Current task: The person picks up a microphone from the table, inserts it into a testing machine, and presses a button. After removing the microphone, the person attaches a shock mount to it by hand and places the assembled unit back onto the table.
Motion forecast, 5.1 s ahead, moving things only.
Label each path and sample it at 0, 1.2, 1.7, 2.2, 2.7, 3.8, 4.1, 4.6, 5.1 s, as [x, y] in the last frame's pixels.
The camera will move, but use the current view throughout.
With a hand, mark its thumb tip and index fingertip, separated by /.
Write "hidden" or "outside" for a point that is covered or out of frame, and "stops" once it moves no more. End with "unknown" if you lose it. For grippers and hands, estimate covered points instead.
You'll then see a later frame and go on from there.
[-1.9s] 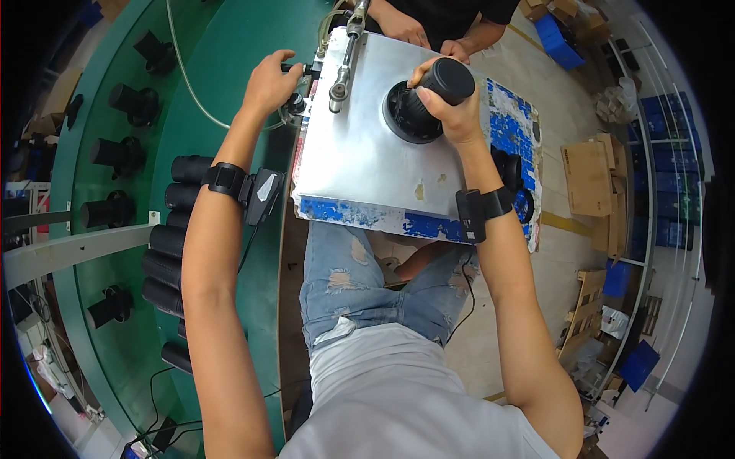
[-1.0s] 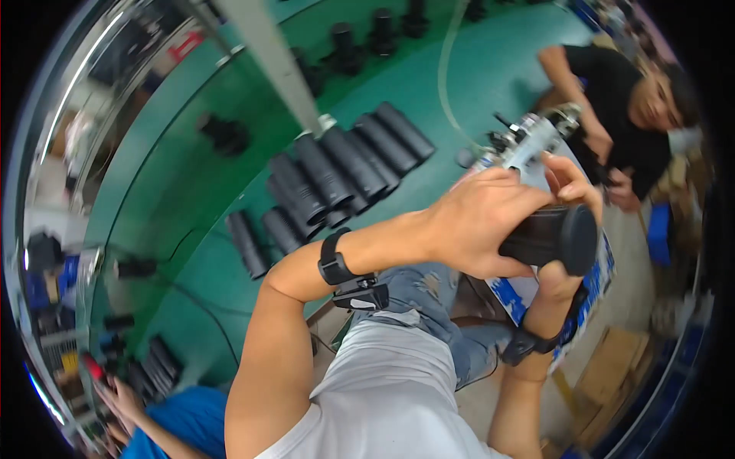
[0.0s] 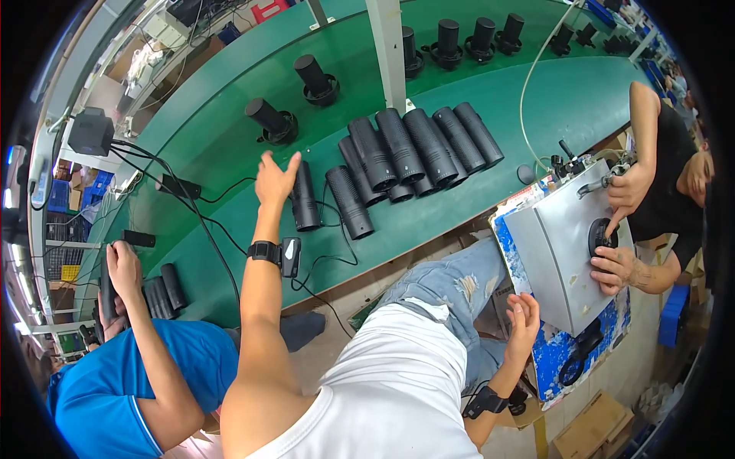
black cylindrical microphone: [303, 196] [573, 348] [649, 274] [634, 240] [623, 240] [620, 239] [623, 240] [623, 241] [687, 261]
black ring shock mount: [602, 239] [602, 239] [602, 239] [602, 239] [602, 239] [602, 239] [602, 239] [602, 239] [666, 236]
left hand: [299, 158]/[264, 155] [549, 330]/[559, 316] [537, 285]/[537, 307] [506, 276]/[509, 289] [524, 276]/[527, 288] [530, 266]/[533, 277] [569, 191]/[570, 194] [572, 155]/[566, 149] [571, 140]/[571, 129]
right hand: [518, 305]/[523, 293] [575, 397]/[605, 368] [641, 290]/[659, 280] [622, 235]/[635, 223] [616, 237]/[631, 233] [613, 237]/[626, 233] [615, 239]/[628, 232] [614, 238]/[625, 231] [689, 254]/[689, 247]

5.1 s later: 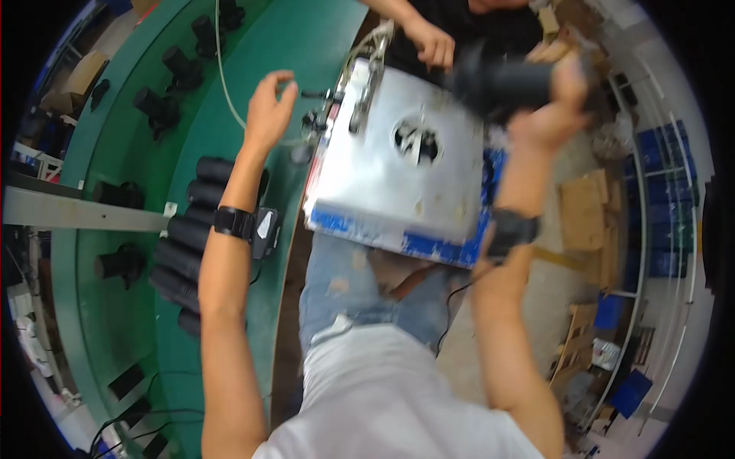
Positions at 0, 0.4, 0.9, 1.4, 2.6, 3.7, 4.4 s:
black cylindrical microphone: [528, 87] [469, 181] [469, 228] [480, 269] [274, 274] [116, 282] [116, 282]
black cylindrical microphone: hidden [141, 410] [141, 410] [141, 410] [141, 410] [124, 356] [411, 283]
black ring shock mount: [471, 78] [400, 227] [408, 268] [411, 287] [305, 285] [132, 281] [132, 281]
left hand: [293, 92]/[288, 79] [403, 275]/[360, 161] [424, 314]/[378, 201] [411, 321]/[382, 225] [296, 327]/[252, 283] [107, 357]/[102, 361] [358, 279]/[353, 228]
right hand: [525, 64]/[517, 55] [534, 227]/[524, 103] [507, 306]/[528, 186] [506, 349]/[552, 249] [345, 363]/[347, 254] [409, 267]/[402, 248] [424, 239]/[397, 196]

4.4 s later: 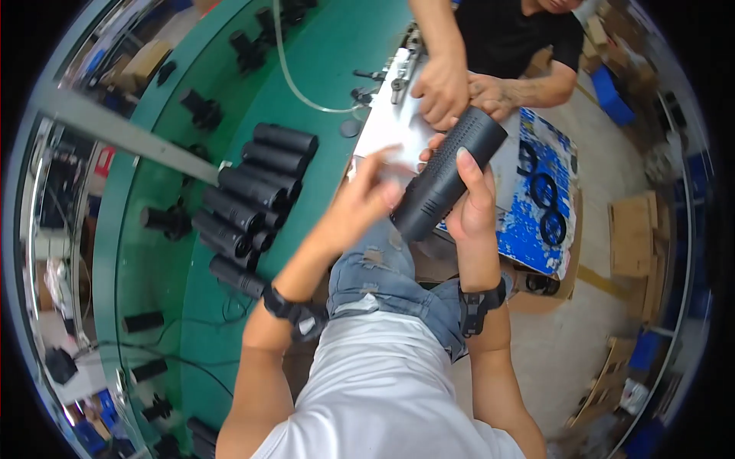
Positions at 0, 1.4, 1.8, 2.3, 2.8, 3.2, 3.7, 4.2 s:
black cylindrical microphone: [449, 174] [462, 84] [465, 90] [522, 48] [213, 223] [150, 250] [154, 239] [154, 239]
black cylindrical microphone: [144, 322] [144, 322] [144, 322] [144, 322] [144, 322] [144, 322] [144, 322] [127, 298]
black ring shock mount: [451, 109] [451, 109] [451, 109] [484, 50] [269, 231] [171, 250] [172, 236] [172, 236]
left hand: [401, 186]/[401, 149] [384, 161]/[400, 164] [366, 74]/[358, 67] [347, 81]/[340, 66] [265, 241]/[230, 210] [155, 237]/[145, 241] [104, 274]/[104, 272] [123, 293]/[110, 291]
right hand: [465, 152]/[443, 127] [458, 86]/[461, 72] [455, 83]/[466, 82] [534, 23]/[533, 21] [393, 260]/[355, 151] unknown

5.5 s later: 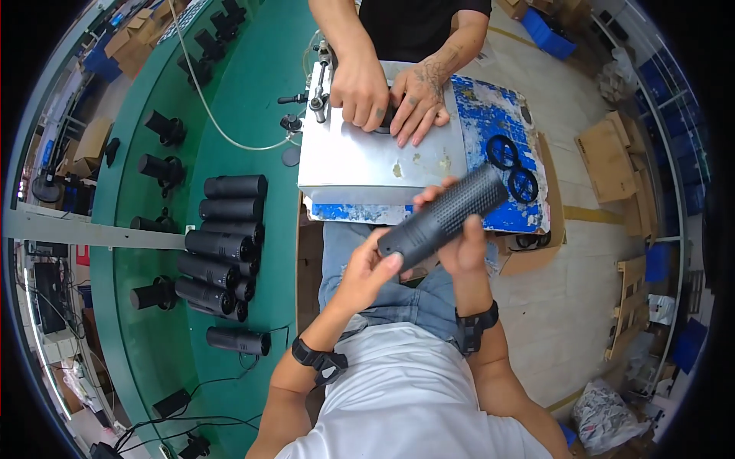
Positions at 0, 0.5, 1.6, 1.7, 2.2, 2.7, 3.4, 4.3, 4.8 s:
black cylindrical microphone: [443, 218] [444, 118] [463, 148] [463, 148] [462, 148] [460, 142] [427, 71] [401, 85] [404, 86]
left hand: [399, 256]/[402, 235] [378, 221]/[409, 235] [347, 165]/[344, 148] [347, 165]/[344, 148] unknown
right hand: [481, 221]/[447, 175] [501, 98]/[479, 72] [470, 131]/[464, 105] [471, 132]/[464, 107] [469, 133]/[464, 107] [465, 121]/[458, 99] [435, 45]/[427, 24] [389, 80]/[382, 65] [375, 75]/[388, 62]

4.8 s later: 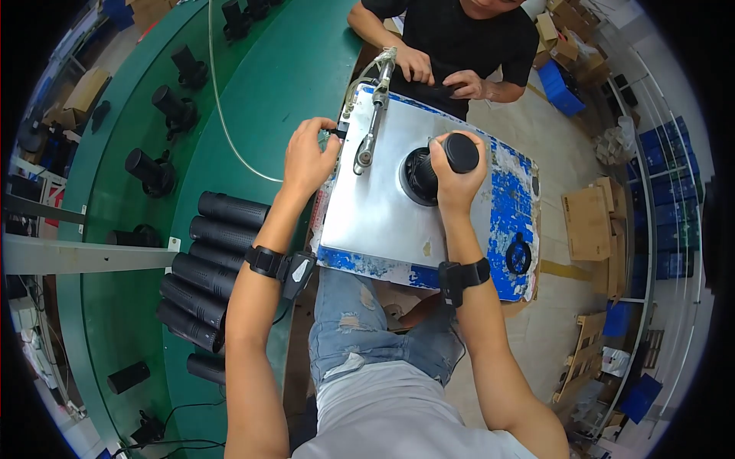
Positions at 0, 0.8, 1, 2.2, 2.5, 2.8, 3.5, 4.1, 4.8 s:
black cylindrical microphone: [448, 160] [449, 165] [449, 162] [418, 181] [413, 185] [398, 173] [394, 191] [409, 203] [421, 211]
black ring shock mount: [425, 177] [425, 177] [425, 177] [392, 322] [386, 325] [385, 316] [378, 308] [379, 299] [384, 293]
black valve lever: [330, 130] [328, 130] [323, 128] [308, 132] stops
left hand: [334, 138]/[331, 127] [331, 126]/[320, 115] [323, 127]/[313, 124] [381, 360]/[390, 269] [370, 376]/[392, 285] [377, 380]/[328, 266] [363, 368]/[338, 278] [356, 352]/[343, 282] [381, 371]/[356, 279]
right hand: [431, 150]/[448, 137] [435, 166]/[437, 143] [435, 164]/[439, 143] [455, 422]/[440, 224] [448, 425]/[428, 243] [413, 373]/[458, 256] [400, 393]/[456, 286] [414, 400]/[475, 293] [425, 387]/[470, 285]

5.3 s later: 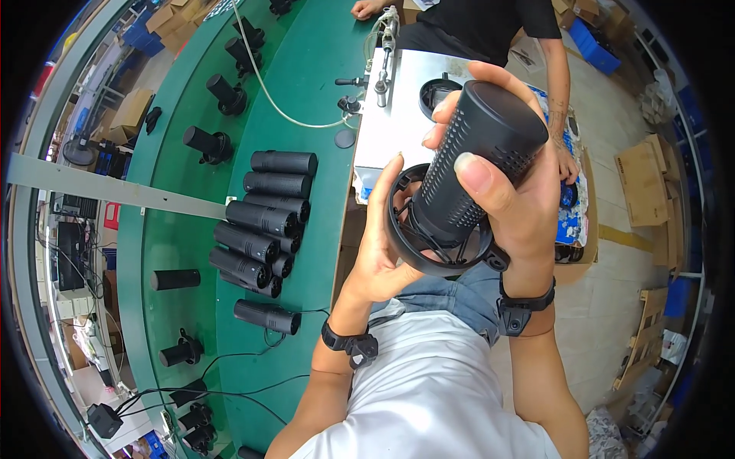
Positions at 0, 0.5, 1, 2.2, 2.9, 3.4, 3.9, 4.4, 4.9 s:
black cylindrical microphone: [477, 161] [476, 161] [476, 158] [178, 330] stops
black cylindrical microphone: [175, 279] [175, 279] [175, 279] [163, 270] [252, 319] [456, 210] [433, 148] [427, 66] [434, 66]
black ring shock mount: [441, 221] [431, 225] [405, 218] [191, 327] stops
left hand: [447, 262]/[389, 156] [439, 263]/[367, 167] [349, 236]/[332, 175] [154, 225]/[144, 231] [269, 224]/[273, 201] [412, 223]/[457, 224] [417, 187]/[458, 219] [413, 210]/[427, 213] [352, 88]/[349, 83]
right hand: [471, 165]/[468, 70] [493, 149]/[462, 71] [425, 183]/[436, 92] [447, 205]/[441, 180] [346, 234]/[320, 219] [544, 190]/[488, 134] [539, 200]/[513, 123] [445, 85]/[452, 66] [450, 93]/[458, 73]

